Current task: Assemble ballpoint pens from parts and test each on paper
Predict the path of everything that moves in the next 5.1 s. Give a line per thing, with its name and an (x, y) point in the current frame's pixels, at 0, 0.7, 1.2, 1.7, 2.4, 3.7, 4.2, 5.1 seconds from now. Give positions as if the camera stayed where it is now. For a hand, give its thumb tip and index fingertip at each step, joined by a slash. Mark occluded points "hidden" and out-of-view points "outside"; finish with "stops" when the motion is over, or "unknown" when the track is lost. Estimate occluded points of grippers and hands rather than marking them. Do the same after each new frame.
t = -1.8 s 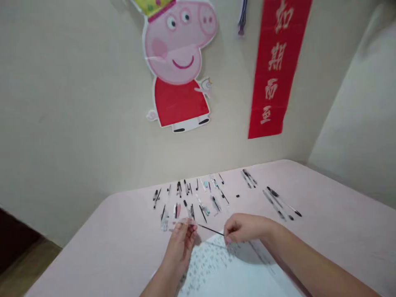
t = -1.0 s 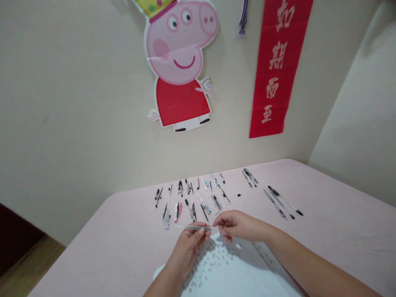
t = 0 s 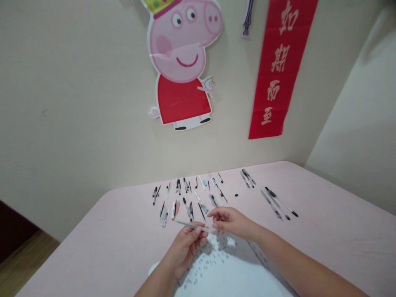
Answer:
small black pen end cap: (236, 195) (236, 194) hidden hidden (210, 224) (208, 225) stops
right hand: (211, 226)/(208, 219) (239, 197)/(235, 195) (239, 197)/(235, 197) (229, 200)/(224, 194) (213, 226)/(210, 225) (210, 227)/(208, 229) (211, 227)/(210, 232) (210, 223)/(214, 235)

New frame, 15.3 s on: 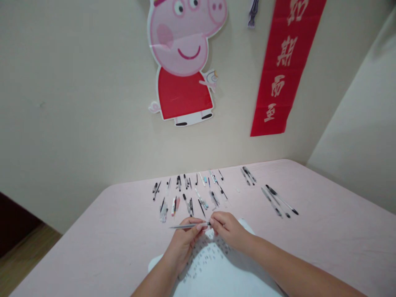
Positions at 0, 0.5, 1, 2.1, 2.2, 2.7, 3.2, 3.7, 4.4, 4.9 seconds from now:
clear pen barrel: (189, 226) (189, 225) (188, 225) (188, 226) (189, 225) (188, 225) (188, 225) (189, 225) (189, 227) (197, 234)
small black pen end cap: (209, 224) (208, 223) (207, 222) (208, 223) (208, 222) (207, 222) (208, 223) (208, 224) (208, 225) (216, 239)
left hand: (202, 225)/(201, 222) (202, 224)/(200, 222) (202, 224)/(200, 223) (202, 224)/(201, 222) (202, 224)/(200, 222) (202, 223)/(200, 222) (201, 224)/(200, 222) (202, 225)/(201, 222) (203, 227)/(201, 223) (208, 236)/(207, 234)
right hand: (210, 220)/(215, 231) (210, 222)/(212, 227) (211, 223)/(211, 226) (211, 221)/(214, 230) (211, 221)/(212, 228) (211, 224)/(210, 225) (211, 224)/(211, 227) (210, 222)/(212, 227) (211, 222)/(213, 229) (211, 213)/(202, 217)

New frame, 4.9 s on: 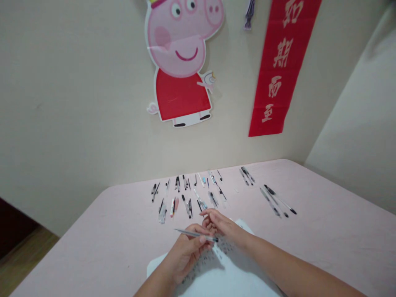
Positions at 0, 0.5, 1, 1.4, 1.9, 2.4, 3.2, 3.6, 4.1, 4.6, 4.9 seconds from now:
clear pen barrel: (196, 235) (217, 268) (227, 291) (244, 260) (250, 228) (259, 219) (250, 232) (249, 223) (236, 235) (235, 239) (233, 238)
small black pen end cap: (215, 239) (240, 294) outside (261, 289) (263, 226) (270, 215) (250, 248) (263, 230) (248, 225) (247, 230) (243, 228)
white paper with handwriting: (218, 266) (218, 266) (218, 266) (218, 266) (213, 281) (210, 281) (209, 278) (206, 273) stops
left hand: (207, 237)/(206, 235) (222, 276)/(228, 273) (229, 293)/outside outside outside/(251, 293) outside/(245, 289) outside/(243, 283) outside/(241, 276) outside/(239, 277) outside/(237, 274) outside/(237, 275)

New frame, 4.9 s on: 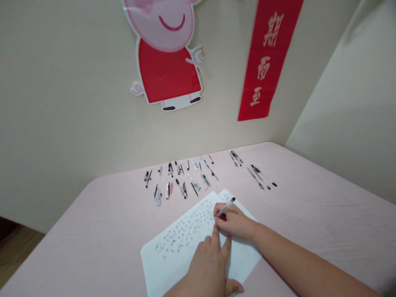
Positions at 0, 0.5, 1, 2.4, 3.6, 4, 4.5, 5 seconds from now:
clear pen barrel: (225, 209) (225, 209) (225, 209) (229, 203) (233, 203) (231, 177) (230, 179) (227, 176)
small black pen end cap: (233, 200) (234, 200) (234, 200) (240, 193) (241, 216) (230, 187) (229, 188) (226, 187)
left hand: outside/(228, 237) outside/(228, 236) outside/(229, 236) (244, 296)/(229, 237) (201, 221)/(203, 224) (199, 219)/(203, 223) (201, 217)/(204, 222) (200, 213)/(202, 218)
right hand: (219, 220)/(216, 221) (219, 220)/(216, 222) (220, 220)/(217, 222) (219, 214)/(218, 215) (222, 195)/(216, 193) (227, 177)/(223, 172) (228, 179)/(223, 171) (223, 177)/(218, 169)

